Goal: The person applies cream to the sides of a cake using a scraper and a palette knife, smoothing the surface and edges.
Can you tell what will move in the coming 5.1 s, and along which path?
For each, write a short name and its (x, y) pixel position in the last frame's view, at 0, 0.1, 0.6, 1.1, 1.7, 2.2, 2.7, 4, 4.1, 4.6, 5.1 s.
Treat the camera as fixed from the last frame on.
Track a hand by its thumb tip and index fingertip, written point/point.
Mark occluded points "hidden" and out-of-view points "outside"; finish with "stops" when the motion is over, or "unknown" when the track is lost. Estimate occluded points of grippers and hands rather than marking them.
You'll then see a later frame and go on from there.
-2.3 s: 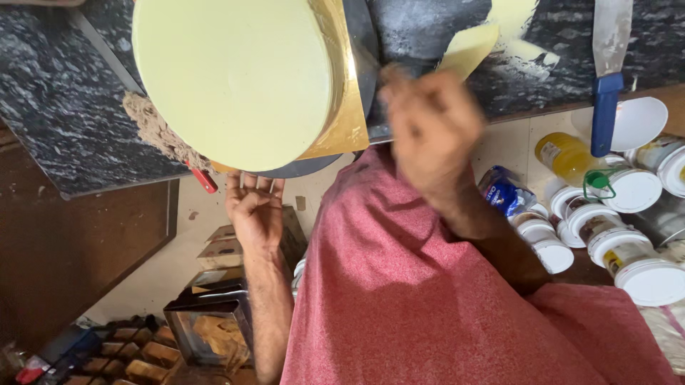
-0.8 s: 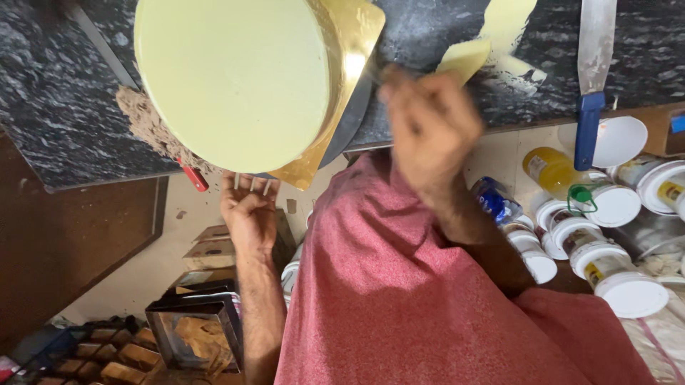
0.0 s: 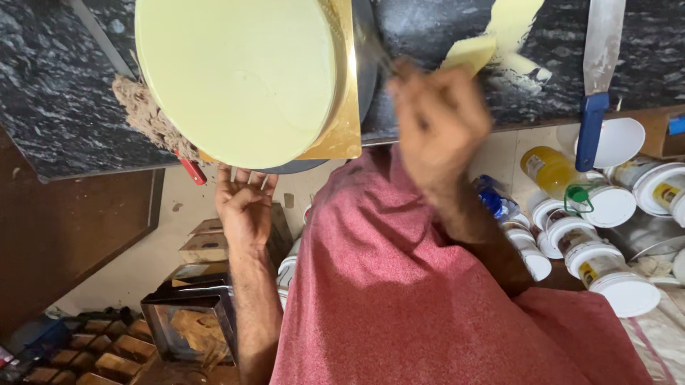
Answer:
small dark metal scraper: (377, 51) (356, 60) (376, 46) (400, 39) (358, 68) (359, 66) (376, 50) (378, 72) (368, 72) (391, 47) (389, 46)
left hand: (258, 191)/(233, 149) (259, 193)/(232, 148) (258, 194)/(230, 149) (264, 195)/(243, 152) (269, 194)/(252, 149) (267, 193)/(249, 150) (259, 190)/(237, 157) stops
right hand: (398, 82)/(407, 84) (382, 85)/(389, 86) (398, 78)/(408, 70) (411, 62)/(422, 58) (374, 103)/(381, 89) (386, 93)/(392, 85) (401, 77)/(404, 75) (395, 91)/(402, 90) (393, 93)/(401, 96) (415, 75)/(422, 74) (410, 72)/(420, 70)

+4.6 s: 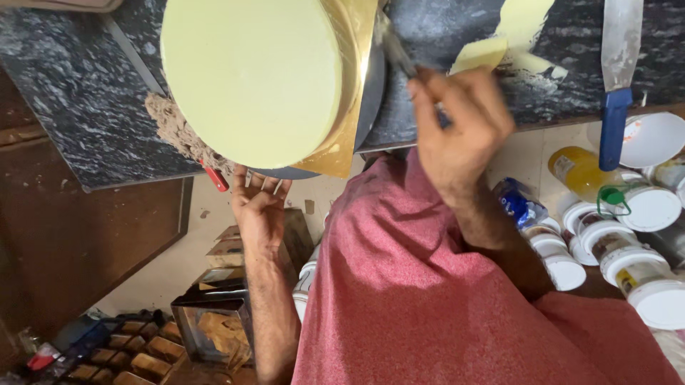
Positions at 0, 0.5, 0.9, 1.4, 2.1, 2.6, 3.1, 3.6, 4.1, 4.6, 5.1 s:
small yellow frosted cake on gold board: (255, 70) (249, 68) (250, 71) (244, 72) (312, 53) (268, 141) (140, 174) (87, 62) (97, 66) stops
large yellow frosted cake on gold board: hidden hidden hidden hidden hidden outside outside outside outside outside (199, 66)
round dark cake turntable: (293, 92) (290, 90) (290, 92) (283, 93) (290, 59) stops
blue-handled palette knife: (619, 73) (619, 73) (619, 73) (619, 73) (619, 73) (619, 73) (619, 73) (619, 73) (619, 73) (619, 73) outside
small dark metal scraper: (396, 51) (394, 50) (376, 81) (386, 72) outside stops
left hand: (274, 196)/(249, 156) (273, 196)/(251, 158) (273, 198)/(246, 159) (273, 198)/(253, 161) (212, 127)/(241, 128) (224, 215)/(226, 192) (153, 237)/(145, 218) (94, 136)/(97, 118) (7, 73)/(29, 43) (2, 63)/outside (209, 159)/(207, 138)
right hand: (417, 77)/(425, 76) (412, 74)/(421, 72) (393, 100)/(398, 90) (397, 91)/(406, 86) outside outside (252, 163)/(230, 147) (201, 124)/(188, 117) (209, 117)/(190, 98) (211, 197)/(201, 172) (623, 112)/(677, 41)

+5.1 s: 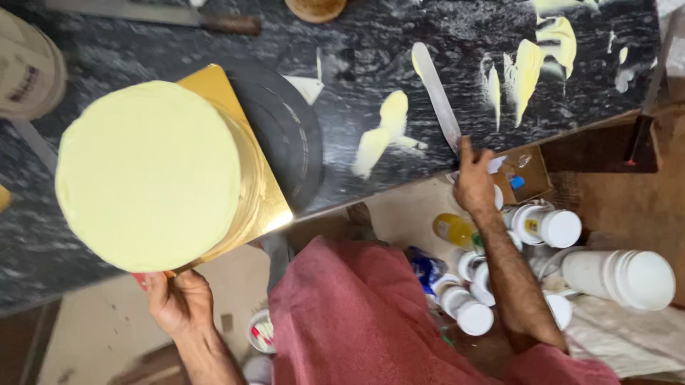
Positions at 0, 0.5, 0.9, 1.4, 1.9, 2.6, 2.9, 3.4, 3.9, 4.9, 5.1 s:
large yellow frosted cake on gold board: (155, 174) (175, 172) (188, 159) (202, 157) (193, 161) (192, 163) (190, 161) (187, 159) (190, 161) (184, 166) (196, 167)
round dark cake turntable: (252, 139) (252, 139) (252, 139) (252, 139) (252, 139) (252, 139) (252, 139) (215, 153) (219, 152) (214, 160) (222, 162)
blue-handled palette knife: (444, 115) (416, 107) (395, 211) (453, 129) (358, 106) (303, 115) (304, 112) (263, 133) (226, 188) (242, 165) (231, 182)
left hand: (148, 268)/(144, 249) (184, 262)/(180, 247) (180, 248)/(183, 234) (190, 246)/(191, 235) (194, 245)/(193, 235) (197, 244)/(196, 229) (199, 241)/(201, 229) (205, 251)/(185, 229) (224, 250)/(192, 226) (254, 258)/(226, 230) (261, 259)/(237, 230)
right hand: (461, 175)/(467, 136) (447, 149)/(445, 129) (425, 239)/(415, 224) (454, 172)/(457, 146) (356, 186)/(369, 155) (296, 173)/(310, 151) (304, 170)/(313, 150) (332, 159)/(307, 125) (306, 197)/(281, 179) (316, 190)/(295, 165) (310, 201)/(289, 180)

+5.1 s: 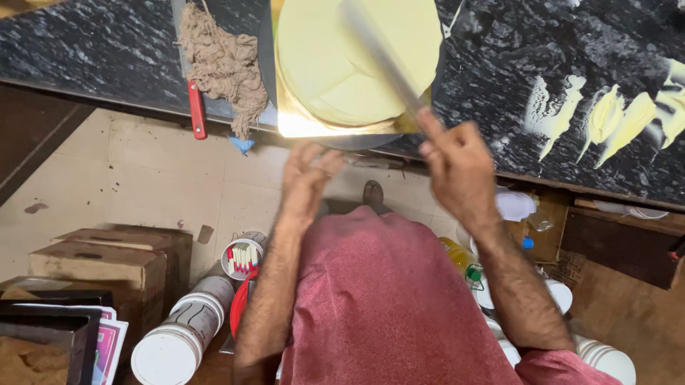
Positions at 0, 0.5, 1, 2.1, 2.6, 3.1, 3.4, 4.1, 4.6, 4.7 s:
large yellow frosted cake on gold board: (358, 48) (362, 53) (351, 54) (354, 51) (373, 39) (377, 47) (372, 48) (364, 51) stops
blue-handled palette knife: (397, 77) (428, 73) (396, 89) (388, 93) (296, 135) (470, 54) (461, 57) (362, 104) (461, 85) (459, 89)
left hand: (327, 176)/(319, 137) (236, 63)/(262, 61) (371, 182)/(367, 159) (385, 225)/(402, 173) (342, 171)/(350, 154) (299, 127)/(300, 111) (296, 126)/(296, 109) (292, 123)/(292, 105) stops
right hand: (422, 148)/(420, 116) (446, 142)/(444, 108) (426, 154)/(420, 120) (418, 164)/(413, 129) (358, 189)/(346, 155) (477, 135)/(488, 102) (472, 125)/(480, 93) (400, 166)/(397, 133) (472, 161)/(482, 128) (471, 163)/(480, 131)

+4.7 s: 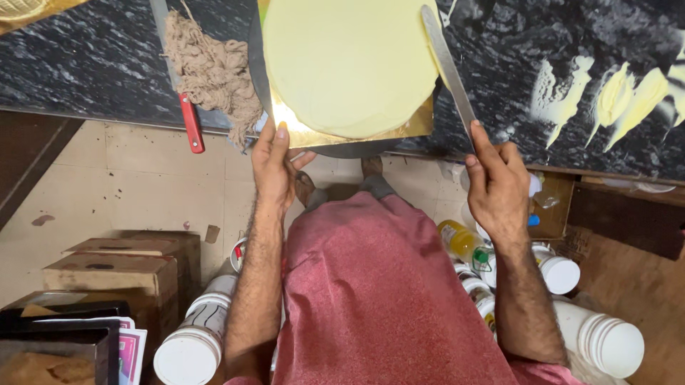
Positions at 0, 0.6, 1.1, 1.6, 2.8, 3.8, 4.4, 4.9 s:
large yellow frosted cake on gold board: (351, 56) (351, 62) (370, 38) (357, 12) (348, 59) (349, 62) (353, 63) (359, 62)
round dark cake turntable: (340, 73) (338, 76) (364, 57) (352, 36) (346, 74) (345, 79) (347, 80) (351, 79)
blue-handled palette knife: (453, 80) (312, 142) (537, 96) (514, 134) stops
small dark metal scraper: (469, 16) (469, 16) (469, 16) (463, 10) (441, 97) stops
left hand: (282, 129)/(284, 108) (290, 138)/(290, 119) (291, 137)/(289, 118) (270, 126)/(281, 117) (298, 173)/(282, 134) (326, 194)/(324, 161) (345, 208)/(351, 165) (343, 201)/(337, 155)
right hand: (469, 157)/(476, 124) (362, 201)/(353, 168) (526, 132)/(540, 105) (462, 37)/outside (454, 114)/(447, 100) stops

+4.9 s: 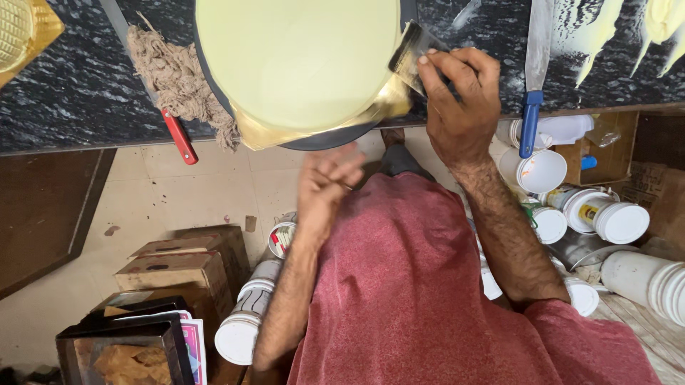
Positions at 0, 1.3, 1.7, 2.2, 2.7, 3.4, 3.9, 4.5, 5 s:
large yellow frosted cake on gold board: (299, 45) (294, 46) (292, 41) (289, 40) (291, 37) (285, 37) (283, 37) (315, 29) (296, 20)
round dark cake turntable: (306, 62) (303, 62) (302, 58) (300, 59) (303, 56) (300, 57) (297, 57) (323, 51) (310, 37)
small dark metal scraper: (415, 58) (407, 60) (404, 62) (401, 66) (401, 70) (395, 75) (399, 81) (508, 48) (493, 33)
left hand: (338, 189)/(324, 140) (345, 200)/(348, 151) (290, 168)/(255, 129) (297, 176)/(273, 138) (337, 193)/(329, 143) (280, 162)/(241, 120) (311, 183)/(279, 139) (259, 138)/(265, 125) (261, 117)/(266, 102)
right hand: (430, 77)/(420, 60) (427, 86)/(413, 60) (423, 91)/(411, 62) (422, 95)/(412, 68) (425, 98)/(416, 73) (422, 102)/(411, 80) (422, 107)/(415, 84) (500, 60)/(507, 61) (503, 10)/(503, 0)

